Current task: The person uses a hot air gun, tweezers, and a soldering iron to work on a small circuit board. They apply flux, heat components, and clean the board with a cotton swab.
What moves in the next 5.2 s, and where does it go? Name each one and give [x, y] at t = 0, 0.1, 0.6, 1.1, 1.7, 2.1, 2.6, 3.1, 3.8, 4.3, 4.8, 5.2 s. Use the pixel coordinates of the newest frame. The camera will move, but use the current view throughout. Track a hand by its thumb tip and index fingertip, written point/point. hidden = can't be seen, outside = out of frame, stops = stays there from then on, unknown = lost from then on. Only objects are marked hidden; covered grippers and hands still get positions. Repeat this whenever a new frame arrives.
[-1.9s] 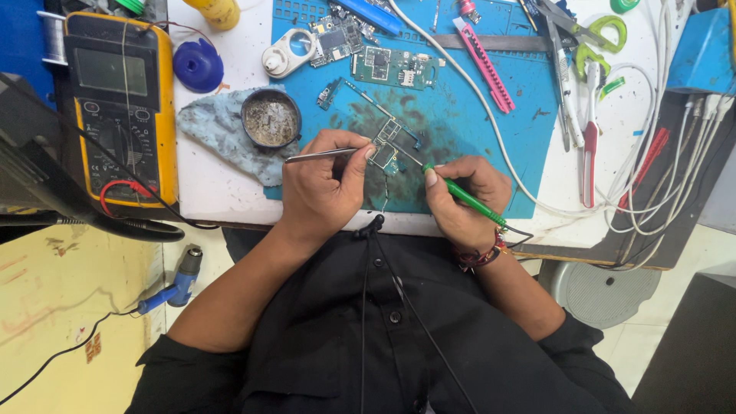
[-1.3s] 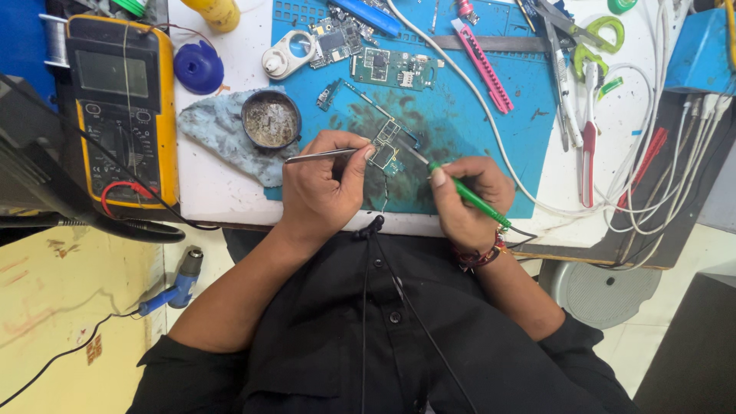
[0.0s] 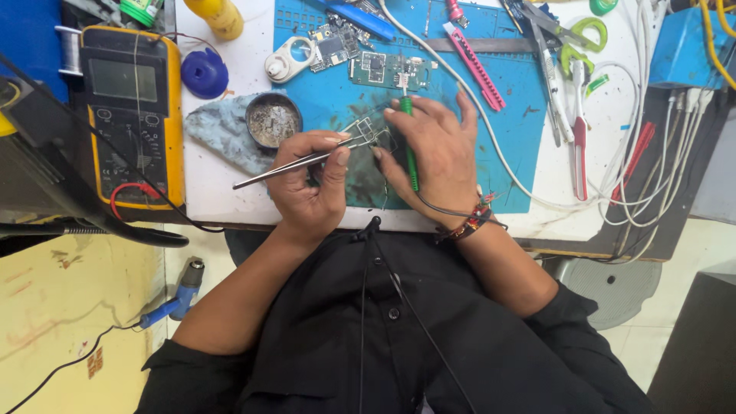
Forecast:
metal tweezers: [304, 162] [304, 162] [314, 152] [322, 157] [322, 158] [322, 158] [323, 158] [323, 157] [313, 155] [303, 173] [319, 169] [324, 166]
green soldering iron: [409, 136] [406, 134] [432, 180] [433, 191] [432, 192] [432, 191] [432, 192] [432, 191] [446, 183] [406, 174] [419, 154] [440, 149]
small L-shaped circuit board: [363, 132] [364, 128] [378, 131] [379, 133] [379, 134] [379, 134] [380, 134] [379, 133] [378, 132] [373, 129] [382, 130] [372, 126]
left hand: [344, 151]/[330, 144] [344, 149]/[330, 142] [351, 142]/[344, 135] [358, 147]/[350, 141] [360, 147]/[350, 141] [359, 147]/[349, 142] [360, 147]/[351, 141] [358, 147]/[350, 140] [352, 147]/[343, 139] [345, 172]/[336, 161] [352, 171]/[347, 160] [356, 173]/[351, 162]
right hand: [381, 153]/[389, 113] [385, 146]/[386, 109] [420, 168]/[425, 145] [414, 174]/[425, 173] [413, 174]/[423, 174] [413, 174]/[422, 174] [411, 174]/[422, 173] [411, 174]/[421, 174] [425, 162]/[429, 152] [395, 170]/[390, 143] [401, 162]/[407, 124] [422, 142]/[427, 106]

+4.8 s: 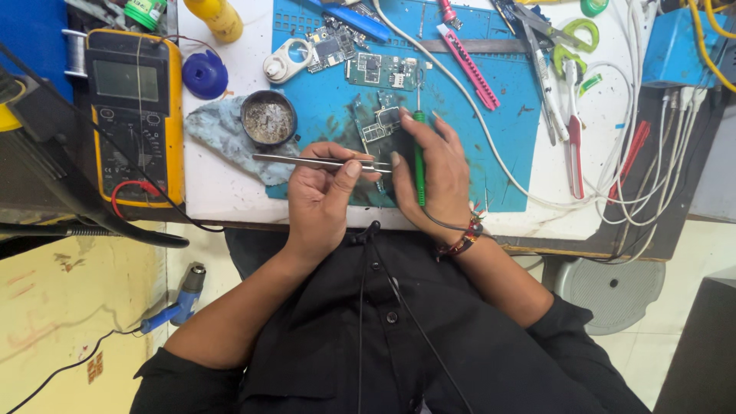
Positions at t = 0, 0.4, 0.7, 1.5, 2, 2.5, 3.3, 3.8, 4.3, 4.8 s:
metal tweezers: [321, 162] [326, 160] [298, 150] [322, 153] stops
green soldering iron: [419, 147] [439, 142] [441, 169] [435, 180] stops
left hand: [353, 164]/[348, 154] [357, 166]/[352, 156] [341, 146]/[331, 139] [360, 142]/[352, 137] stops
right hand: [401, 156]/[406, 117] [421, 136]/[425, 100] [427, 158]/[426, 136] [412, 168]/[419, 160] stops

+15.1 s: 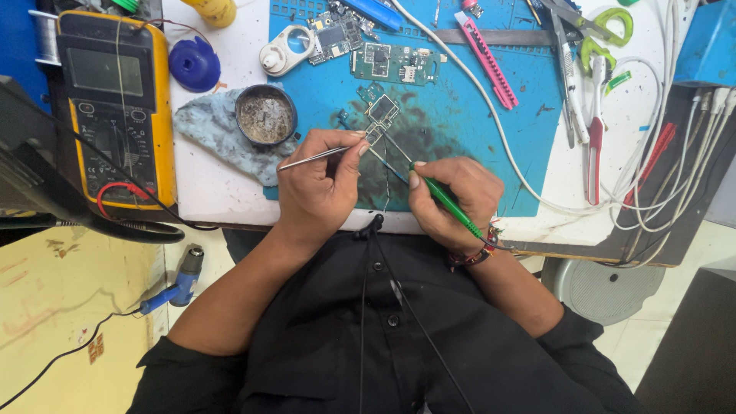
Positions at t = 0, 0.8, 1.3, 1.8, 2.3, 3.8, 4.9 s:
metal tweezers: [322, 154] [322, 154] [322, 153] [318, 149] [314, 150] [321, 150] [517, 116]
green soldering iron: [437, 191] [436, 191] [435, 192] [469, 187] [575, 202] hidden hidden
yellow squeeze bottle: [213, 9] [213, 9] [213, 9] [213, 9] [213, 9] [213, 9] outside
left hand: [362, 144]/[352, 140] [361, 143]/[351, 139] [361, 143]/[351, 139] [360, 142]/[352, 137] [360, 145]/[353, 135] [374, 146]/[362, 132] [234, 27]/outside
right hand: [417, 175]/[423, 170] [416, 174]/[422, 170] [415, 175]/[421, 170] [450, 164]/[459, 160] [556, 173]/[566, 176] unknown

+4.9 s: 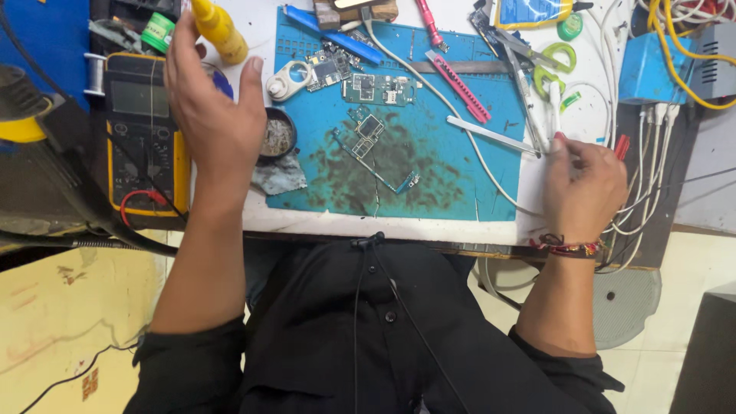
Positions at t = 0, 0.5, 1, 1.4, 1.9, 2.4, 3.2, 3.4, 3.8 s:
yellow squeeze bottle: [221, 31] [275, 65] [314, 99] [323, 109] [327, 112] [238, 58] [232, 61] stops
red and white toothbrush: [558, 140] [547, 132] [456, 154] [427, 154] [421, 157] [397, 159] [447, 144] [449, 149] [435, 170]
left hand: [250, 69]/[188, 23] [288, 80]/[262, 54] [291, 108]/[305, 81] [313, 108]/[322, 96] [317, 109]/[326, 102] [262, 78]/[235, 43] [340, 164]/[330, 137] [365, 161]/[359, 124] [363, 170]/[359, 146]
right hand: [560, 146]/[568, 152] [550, 139]/[553, 143] [459, 165]/[466, 149] [429, 169]/[435, 153] [424, 172]/[425, 155] [413, 187]/[398, 163] [450, 156]/[448, 135] [448, 160]/[446, 138] [427, 170]/[416, 151]

